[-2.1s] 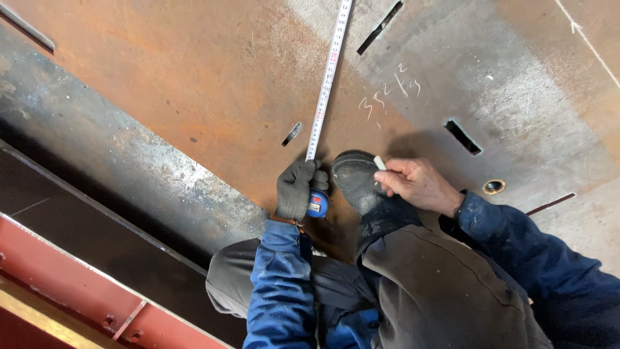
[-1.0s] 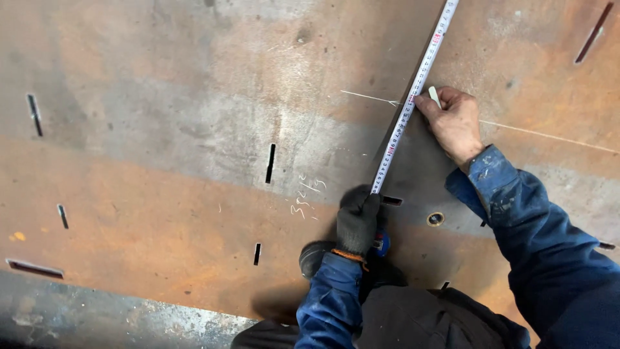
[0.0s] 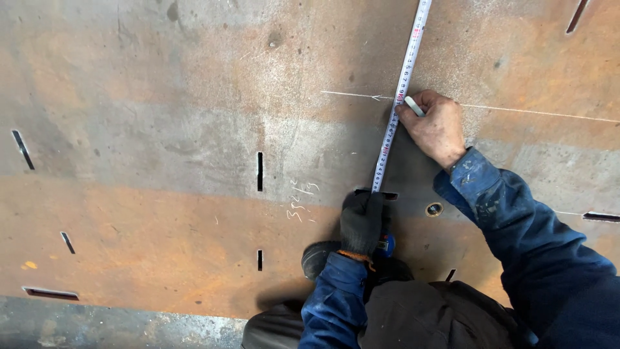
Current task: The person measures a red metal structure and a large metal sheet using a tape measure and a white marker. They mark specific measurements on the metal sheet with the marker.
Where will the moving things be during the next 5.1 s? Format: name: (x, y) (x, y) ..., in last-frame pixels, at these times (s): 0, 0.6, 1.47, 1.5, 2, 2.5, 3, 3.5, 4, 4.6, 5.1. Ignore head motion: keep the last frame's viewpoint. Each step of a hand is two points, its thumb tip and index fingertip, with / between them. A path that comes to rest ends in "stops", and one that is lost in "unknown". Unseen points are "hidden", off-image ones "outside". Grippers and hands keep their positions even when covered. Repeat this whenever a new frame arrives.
blue tape measure: (387, 244) (396, 196) (405, 177) stops
white chalk marker: (414, 106) (408, 102) (425, 60) (425, 59) (426, 60) (424, 64) stops
left hand: (379, 193)/(390, 198) (392, 144)/(389, 141) (393, 126)/(396, 125) (393, 124)/(396, 124) (396, 116)/(396, 128) (395, 113)/(396, 129) (398, 114)/(396, 130) (398, 111)/(397, 126) stops
right hand: (400, 108)/(410, 107) (397, 111)/(406, 99) (414, 67)/(420, 64) (415, 67)/(420, 64) (414, 69)/(418, 65) (412, 72)/(418, 68) (411, 76)/(418, 70) (411, 75)/(419, 70) (410, 77)/(419, 72) (412, 75)/(416, 68) (411, 74)/(416, 65)

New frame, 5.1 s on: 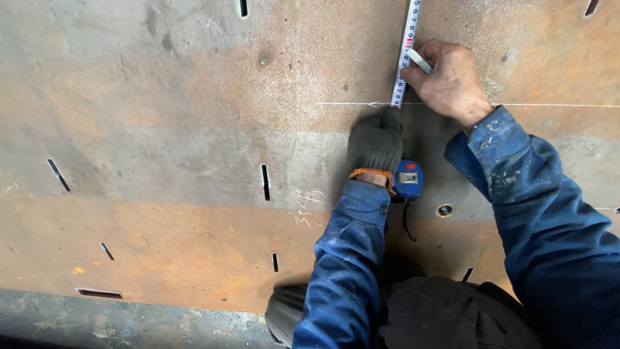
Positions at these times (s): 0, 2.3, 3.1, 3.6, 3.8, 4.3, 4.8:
blue tape measure: (408, 179) (430, 149) (421, 168) (316, 295) (297, 339) outside (381, 286)
white chalk marker: (419, 61) hidden (492, 92) (352, 255) outside outside (389, 273)
left hand: (394, 108)/(396, 124) (394, 107)/(395, 125) (394, 129)/(392, 132) (287, 248)/(302, 247) (268, 293)/(283, 290) (322, 301)/(333, 305) (372, 239)/(376, 236)

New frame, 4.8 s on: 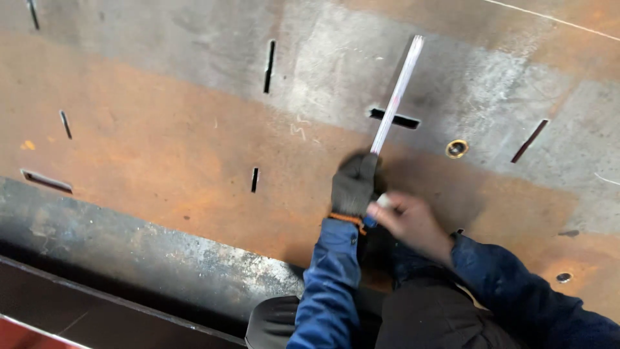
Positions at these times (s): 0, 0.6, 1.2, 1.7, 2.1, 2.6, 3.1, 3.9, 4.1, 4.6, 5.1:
blue tape measure: (370, 218) (404, 186) (408, 188) (409, 189) (411, 186) (411, 189) (412, 188) (412, 188) (411, 190) (411, 209) (413, 209)
white chalk marker: (384, 202) (464, 17) (470, 24) (475, 30) (479, 35) (466, 43) (435, 77) (395, 120) (394, 120) (406, 122) (393, 118)
left hand: (373, 163)/(378, 165) (400, 123)/(400, 142) (402, 120)/(399, 137) (404, 121)/(399, 135) (400, 121)/(397, 139) (401, 125)/(398, 139) (398, 125)/(397, 140) (398, 124)/(398, 138) (398, 125)/(398, 138) (413, 148)/(411, 158) (413, 151)/(412, 158)
right hand: (374, 213)/(374, 213) (446, 26)/(454, 22) (458, 28)/(460, 22) (457, 30)/(454, 40) (465, 37)/(480, 35) (458, 48)/(463, 34) (413, 122)/(410, 120) (408, 126)/(407, 120) (407, 128)/(408, 122) (417, 129)/(420, 124) (405, 125)/(409, 123)

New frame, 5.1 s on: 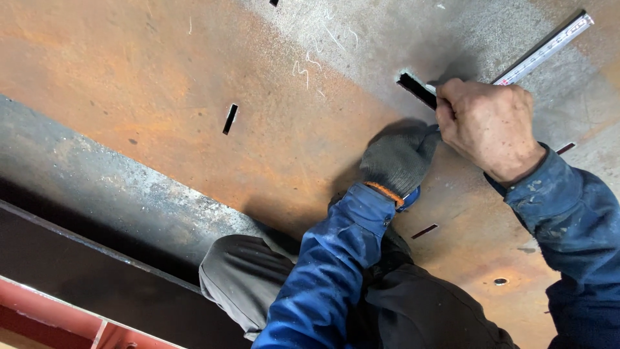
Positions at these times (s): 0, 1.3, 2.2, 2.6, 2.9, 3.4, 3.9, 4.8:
blue tape measure: (410, 199) (412, 198) (412, 197) (411, 198) (411, 198) (403, 203) (290, 220) (298, 273)
white chalk marker: (431, 88) (429, 88) (432, 89) (435, 94) (439, 96) (426, 187) (391, 224) (429, 276)
left hand: (434, 134)/(427, 141) (430, 140)/(426, 141) (430, 137)/(425, 140) (429, 142)/(431, 139) (434, 138)/(428, 140) (434, 147)/(434, 138) (272, 169)/(284, 173) (261, 221)/(280, 235)
right hand: (443, 102)/(448, 100) (439, 103)/(446, 103) (443, 106)/(451, 106) (444, 110)/(452, 110) (447, 112)/(456, 113) (422, 196)/(425, 177) (383, 231)/(382, 218) (417, 283)/(424, 266)

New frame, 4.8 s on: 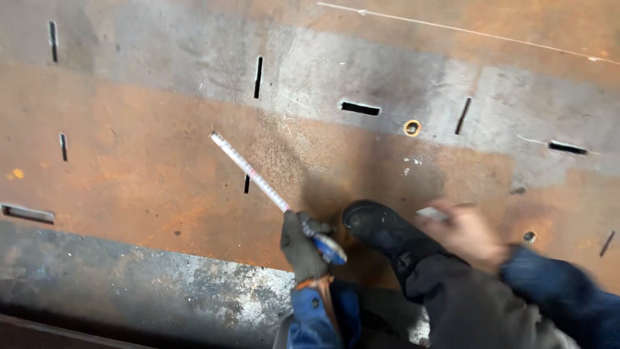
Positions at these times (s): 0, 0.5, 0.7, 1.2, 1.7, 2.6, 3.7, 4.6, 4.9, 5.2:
blue tape measure: (329, 249) (345, 245) (371, 238) (511, 224) (593, 154) (607, 106) (611, 111) (595, 117) (596, 115) (600, 114)
white chalk marker: (431, 213) (546, 190) (612, 177) (604, 171) (584, 95) (618, 47) (614, 49) (603, 54) (608, 53) (608, 53)
left hand: (287, 214)/(305, 222) (306, 208)/(324, 215) (341, 195)/(358, 204) (500, 178)/(505, 187) (585, 108)/(592, 118) (608, 58)/(597, 75) (608, 65)/(604, 75) (596, 68)/(583, 83) (592, 68)/(583, 84) (598, 67)/(589, 85)
right hand: (424, 221)/(424, 211) outside (602, 191)/(591, 169) (599, 174)/(589, 164) (575, 100)/(566, 103) (612, 48)/(606, 54) (612, 51)/(605, 50) (603, 57)/(596, 52) (607, 55)/(601, 50) (608, 56)/(601, 51)

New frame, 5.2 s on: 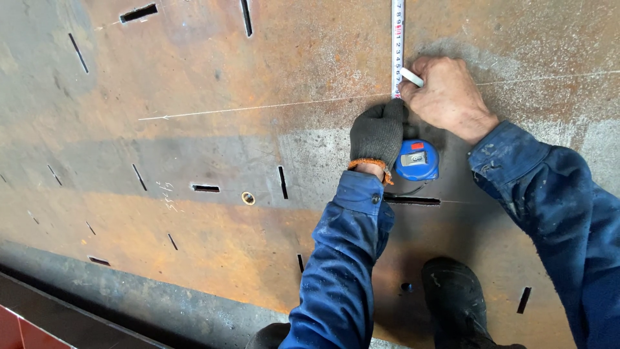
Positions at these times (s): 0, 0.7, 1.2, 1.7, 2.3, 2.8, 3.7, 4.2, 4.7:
blue tape measure: (417, 160) (425, 152) (431, 152) stops
white chalk marker: (412, 77) (422, 53) (412, 2) outside outside outside outside outside outside
right hand: (404, 86)/(410, 72) (418, 63)/(420, 48) outside outside outside outside outside outside outside

